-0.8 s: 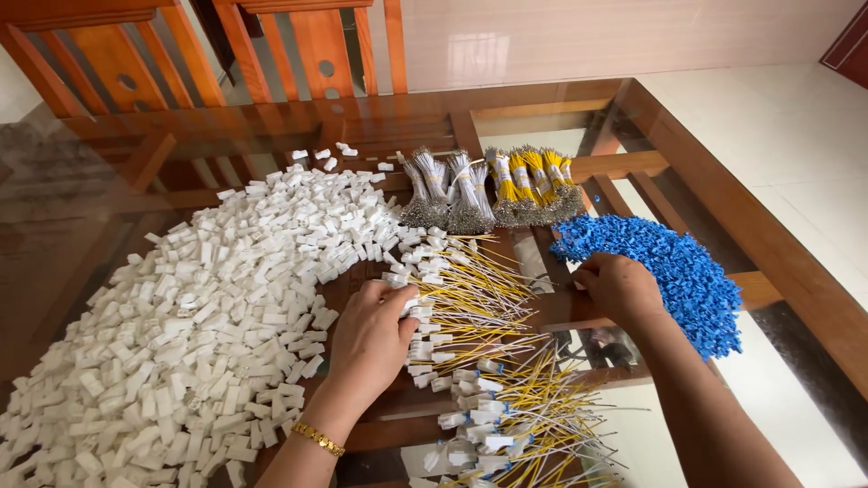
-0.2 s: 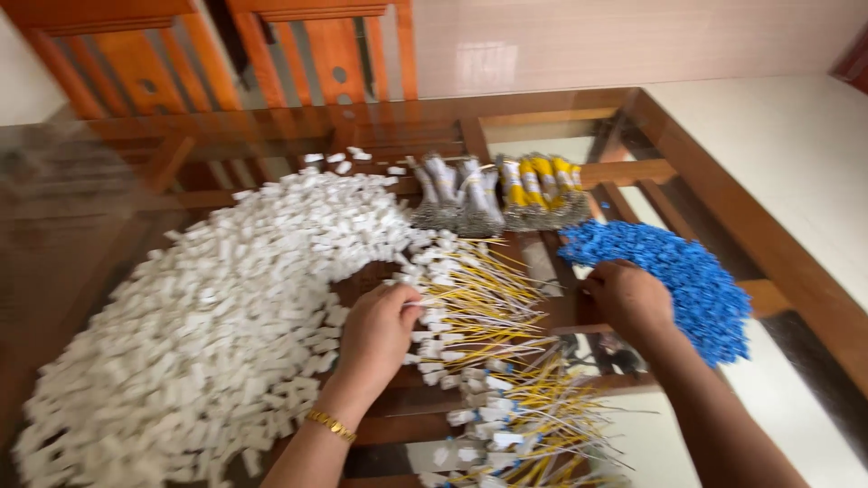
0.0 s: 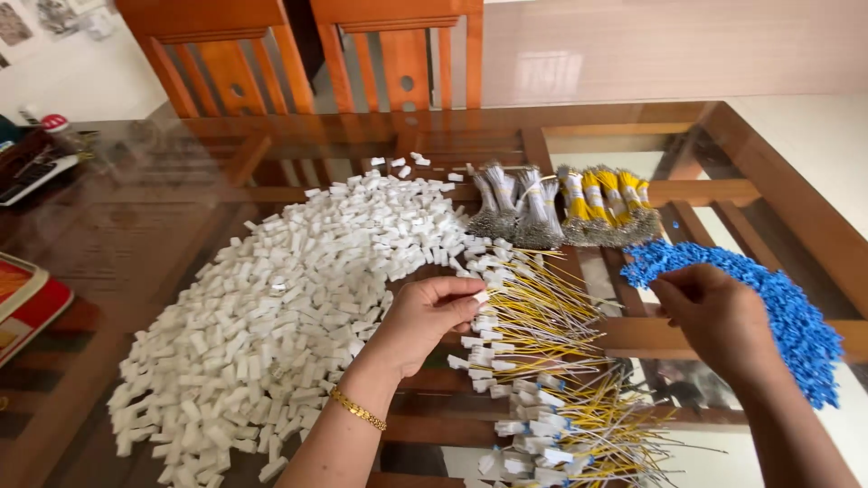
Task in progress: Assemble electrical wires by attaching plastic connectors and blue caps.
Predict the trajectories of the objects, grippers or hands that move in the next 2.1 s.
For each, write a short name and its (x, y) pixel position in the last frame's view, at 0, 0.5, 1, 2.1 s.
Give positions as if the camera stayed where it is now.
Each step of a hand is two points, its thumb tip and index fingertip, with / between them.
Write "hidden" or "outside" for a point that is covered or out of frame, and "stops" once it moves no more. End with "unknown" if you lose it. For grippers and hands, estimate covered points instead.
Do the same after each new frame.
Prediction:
white connector with yellow and white wires: (481, 296) (539, 321) (536, 318) hidden
left hand: (474, 307)/(484, 289) (537, 332)/(545, 319) (529, 333)/(534, 314) (461, 277)/(470, 273)
right hand: (657, 293)/(662, 294) (557, 319)/(549, 309) (544, 333)/(534, 308) (663, 299)/(667, 307)

